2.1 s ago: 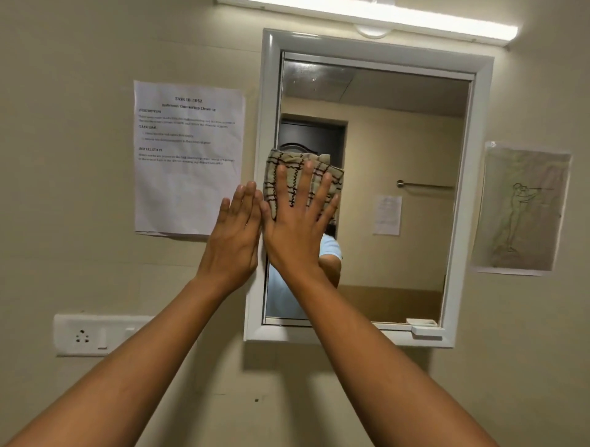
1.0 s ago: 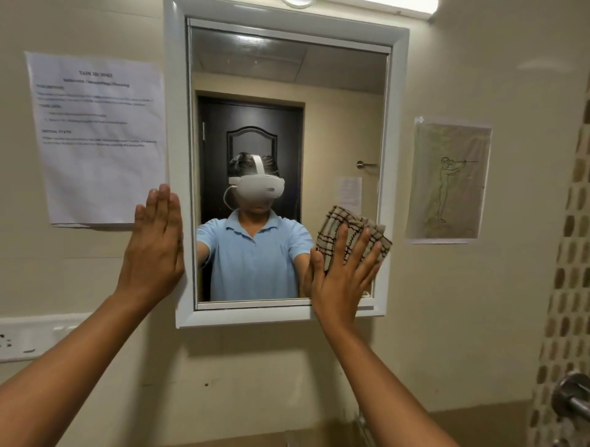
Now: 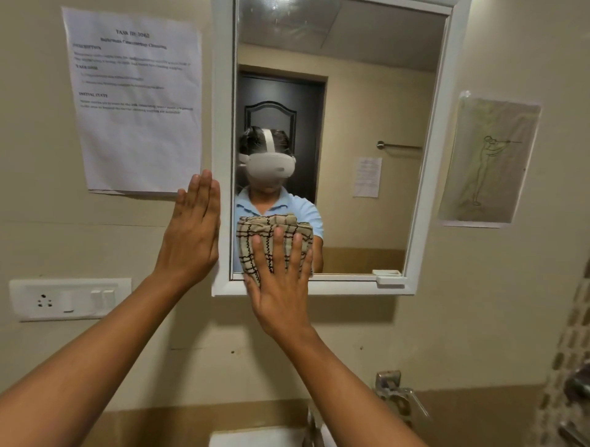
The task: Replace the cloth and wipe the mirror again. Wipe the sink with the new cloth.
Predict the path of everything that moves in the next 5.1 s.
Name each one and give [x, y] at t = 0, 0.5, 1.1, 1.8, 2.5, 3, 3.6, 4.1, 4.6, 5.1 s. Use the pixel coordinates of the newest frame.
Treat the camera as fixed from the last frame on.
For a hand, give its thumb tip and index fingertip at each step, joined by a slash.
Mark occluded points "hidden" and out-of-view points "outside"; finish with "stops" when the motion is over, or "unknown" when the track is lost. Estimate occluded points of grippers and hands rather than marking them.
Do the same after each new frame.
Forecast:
beige checkered cloth: [274, 244] [394, 230] [270, 251] [307, 289] outside outside outside [373, 439] outside [344, 445]
left hand: [214, 222]/[212, 180] [213, 223]/[211, 180] [214, 232]/[213, 191] [215, 313]/[206, 274] outside/[271, 433] outside outside/[250, 442] outside outside/[249, 446] outside/[244, 446]
right hand: [248, 274]/[263, 236] [357, 242]/[395, 222] [238, 278]/[254, 241] [330, 325]/[302, 286] outside outside outside/[327, 434] outside/[360, 426] outside/[389, 436] outside/[323, 435]

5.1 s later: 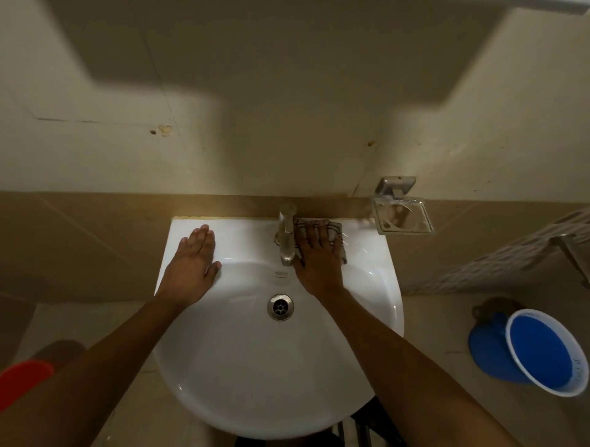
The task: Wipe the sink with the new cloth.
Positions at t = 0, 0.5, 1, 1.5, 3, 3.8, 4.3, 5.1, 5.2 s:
beige checkered cloth: [320, 241] [263, 260] [253, 235] [182, 258] [303, 422] [298, 425] [385, 349] [315, 253] [312, 255]
left hand: [218, 261]/[208, 233] [193, 263]/[179, 234] [186, 265]/[176, 234] [155, 281]/[165, 266] [201, 407]/[188, 375] [190, 386]/[178, 351] [179, 357]/[164, 321] [173, 313]/[159, 274] [173, 313]/[159, 274]
right hand: [292, 254]/[299, 230] [248, 280]/[250, 254] [232, 247]/[246, 226] [159, 280]/[156, 254] outside/[291, 404] [274, 439]/[287, 407] [360, 362]/[385, 330] [320, 283]/[300, 251] [324, 276]/[297, 252]

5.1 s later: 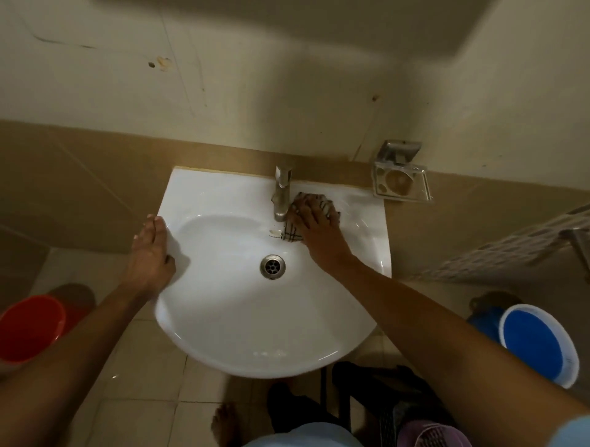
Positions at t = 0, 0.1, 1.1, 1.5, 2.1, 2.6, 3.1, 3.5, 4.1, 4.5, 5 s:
beige checkered cloth: [311, 217] [308, 218] [279, 321] [199, 311] [323, 261] [232, 289] [296, 289] [206, 306] [255, 303] [326, 246] [233, 231]
left hand: [167, 257]/[156, 218] [167, 257]/[156, 218] [168, 259]/[156, 222] [167, 259]/[157, 222] [171, 253]/[160, 213] [169, 253]/[158, 212] [170, 254]/[158, 213] [168, 251]/[157, 213] [178, 241]/[158, 211] [180, 242]/[160, 212] [178, 234]/[160, 210]
right hand: [313, 247]/[296, 212] [318, 239]/[293, 213] [277, 327]/[285, 307] [198, 319]/[212, 305] [331, 280]/[322, 255] [238, 302]/[233, 274] [292, 308]/[294, 282] [192, 321]/[208, 298] [264, 307]/[258, 288] [320, 253]/[336, 244] [204, 231]/[232, 228]

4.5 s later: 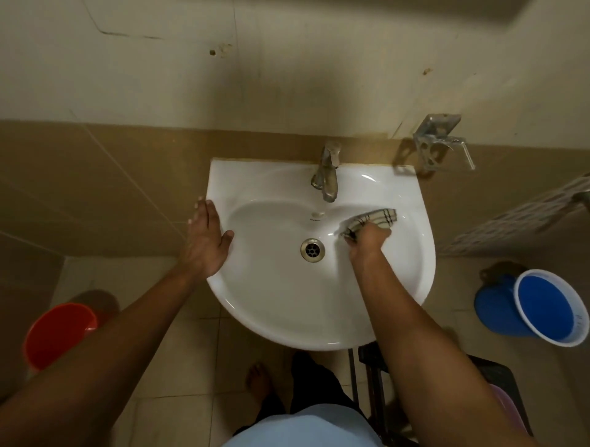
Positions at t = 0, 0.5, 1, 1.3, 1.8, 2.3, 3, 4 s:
beige checkered cloth: [368, 224] [276, 217] [276, 261] [344, 248] [340, 308] [355, 325] [357, 322] [420, 338]
left hand: [231, 231]/[207, 204] [233, 222]/[208, 201] [235, 220]/[208, 201] [237, 221]/[209, 201] [238, 225]/[208, 203] [240, 229]/[206, 207] [331, 280]/[338, 290] [418, 312]/[423, 311]
right hand: [364, 231]/[375, 222] [250, 219]/[273, 215] [297, 279]/[273, 258] [356, 268]/[338, 243] [349, 313]/[340, 297] [373, 333]/[353, 311] [390, 330]/[359, 309] [446, 304]/[410, 305]

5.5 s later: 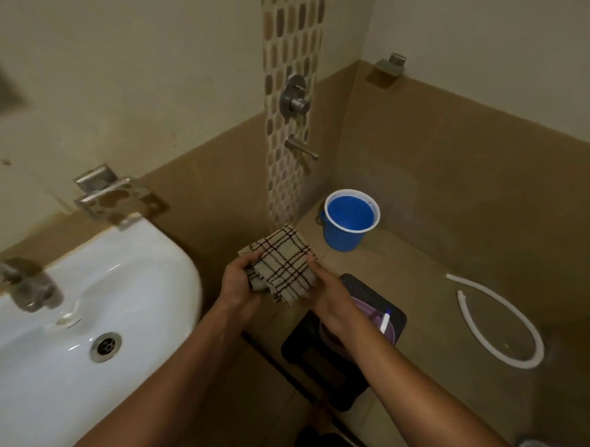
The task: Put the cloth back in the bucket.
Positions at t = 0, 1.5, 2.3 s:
beige checkered cloth: [279, 264] [340, 316] [344, 313]
left hand: [259, 255]/[274, 250] [333, 317]/[334, 309] [333, 312]/[333, 313]
right hand: [303, 257]/[300, 261] [350, 331]/[352, 326] [328, 325]/[342, 316]

